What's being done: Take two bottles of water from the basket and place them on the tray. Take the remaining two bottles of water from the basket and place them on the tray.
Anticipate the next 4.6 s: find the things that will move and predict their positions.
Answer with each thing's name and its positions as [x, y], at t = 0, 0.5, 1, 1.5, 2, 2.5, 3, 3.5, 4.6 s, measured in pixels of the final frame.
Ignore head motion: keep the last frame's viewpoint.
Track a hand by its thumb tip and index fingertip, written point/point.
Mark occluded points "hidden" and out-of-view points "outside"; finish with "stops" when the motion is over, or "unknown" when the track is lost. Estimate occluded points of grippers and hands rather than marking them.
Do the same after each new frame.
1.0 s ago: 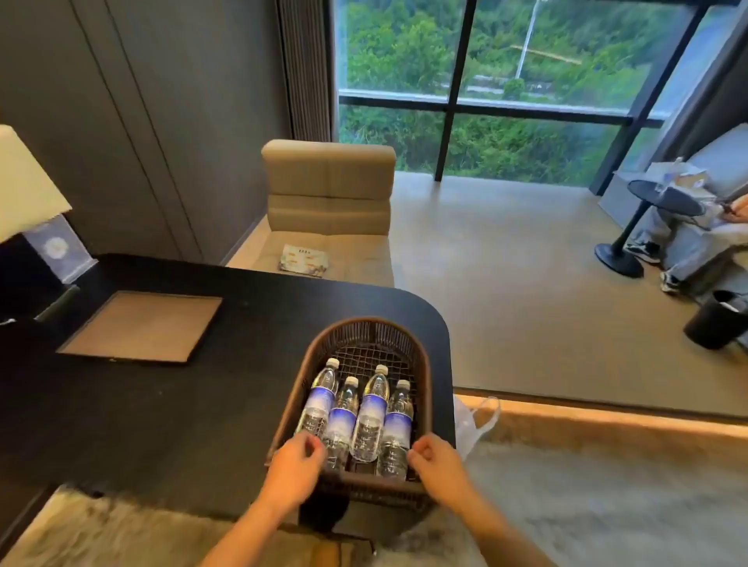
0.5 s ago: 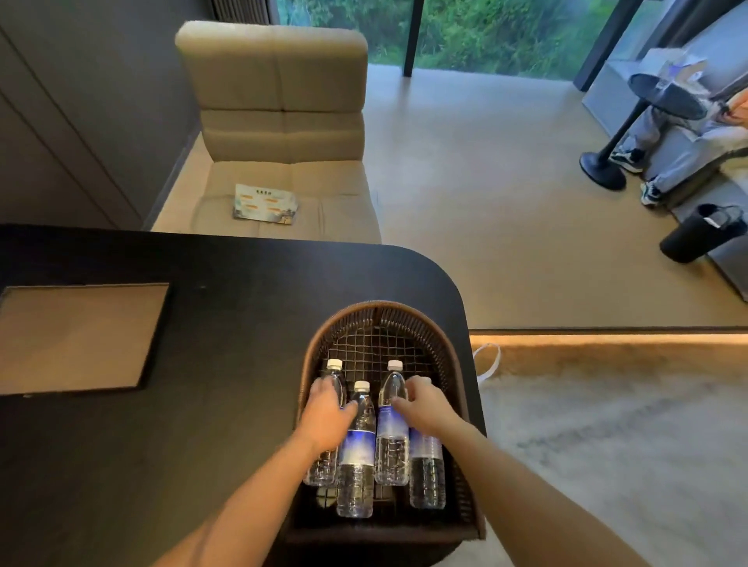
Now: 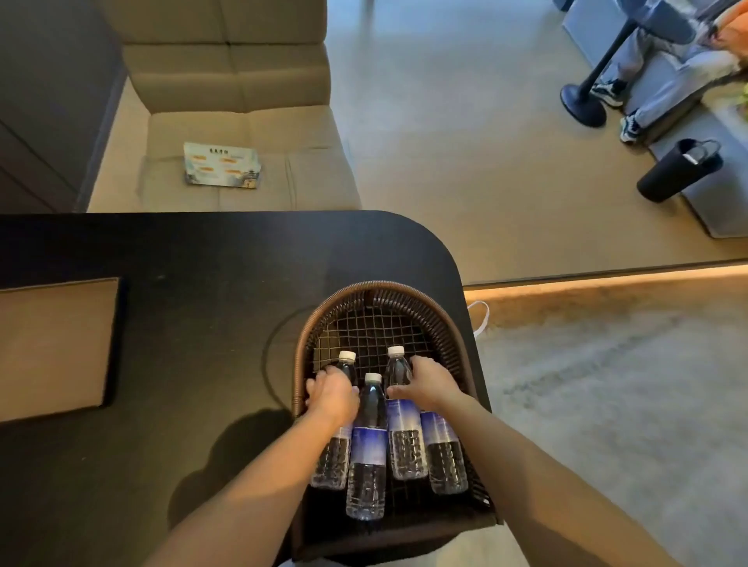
clear water bottle with blue label: [337, 423] [344, 435] [337, 469] [119, 545] outside outside outside outside outside
clear water bottle with blue label: [403, 415] [407, 430] [400, 462] [248, 493] [6, 413] outside outside outside outside
left hand: [355, 384]/[330, 372] [367, 406]/[348, 385] [355, 484]/[342, 429] [141, 561]/[100, 481] outside outside outside outside outside
right hand: [385, 393]/[403, 379] [388, 418]/[403, 383] [372, 475]/[403, 424] [205, 531]/[231, 473] outside outside outside outside [3, 401]/[44, 380]

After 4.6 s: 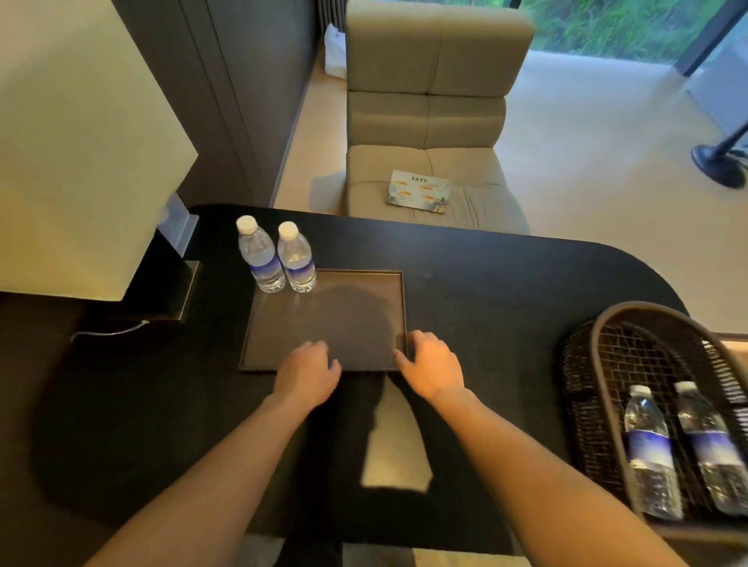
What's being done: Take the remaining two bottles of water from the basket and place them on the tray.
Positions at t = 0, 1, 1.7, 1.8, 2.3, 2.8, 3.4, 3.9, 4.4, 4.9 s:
clear water bottle with blue label: [650, 452] [650, 452] [645, 451] [648, 449] [667, 433] [723, 440] [579, 429] [357, 371] [258, 302] [249, 279]
clear water bottle with blue label: [713, 448] [713, 448] [705, 439] [692, 441] [693, 446] outside [659, 431] [433, 363] [306, 302] [286, 285]
left hand: [335, 359]/[327, 356] [675, 460]/[667, 457] [669, 431]/[635, 408] [670, 430]/[639, 407] [688, 424]/[666, 400] [743, 446]/[723, 405] [590, 430]/[560, 379] [376, 373]/[345, 337] [275, 304]/[250, 276] [266, 291]/[242, 259]
right hand: [390, 350]/[403, 340] [737, 480]/[742, 482] [696, 434]/[712, 430] [684, 428]/[700, 424] [674, 429]/[688, 420] outside [641, 438]/[669, 397] [417, 375]/[440, 340] [292, 313]/[314, 282] [273, 295]/[296, 268]

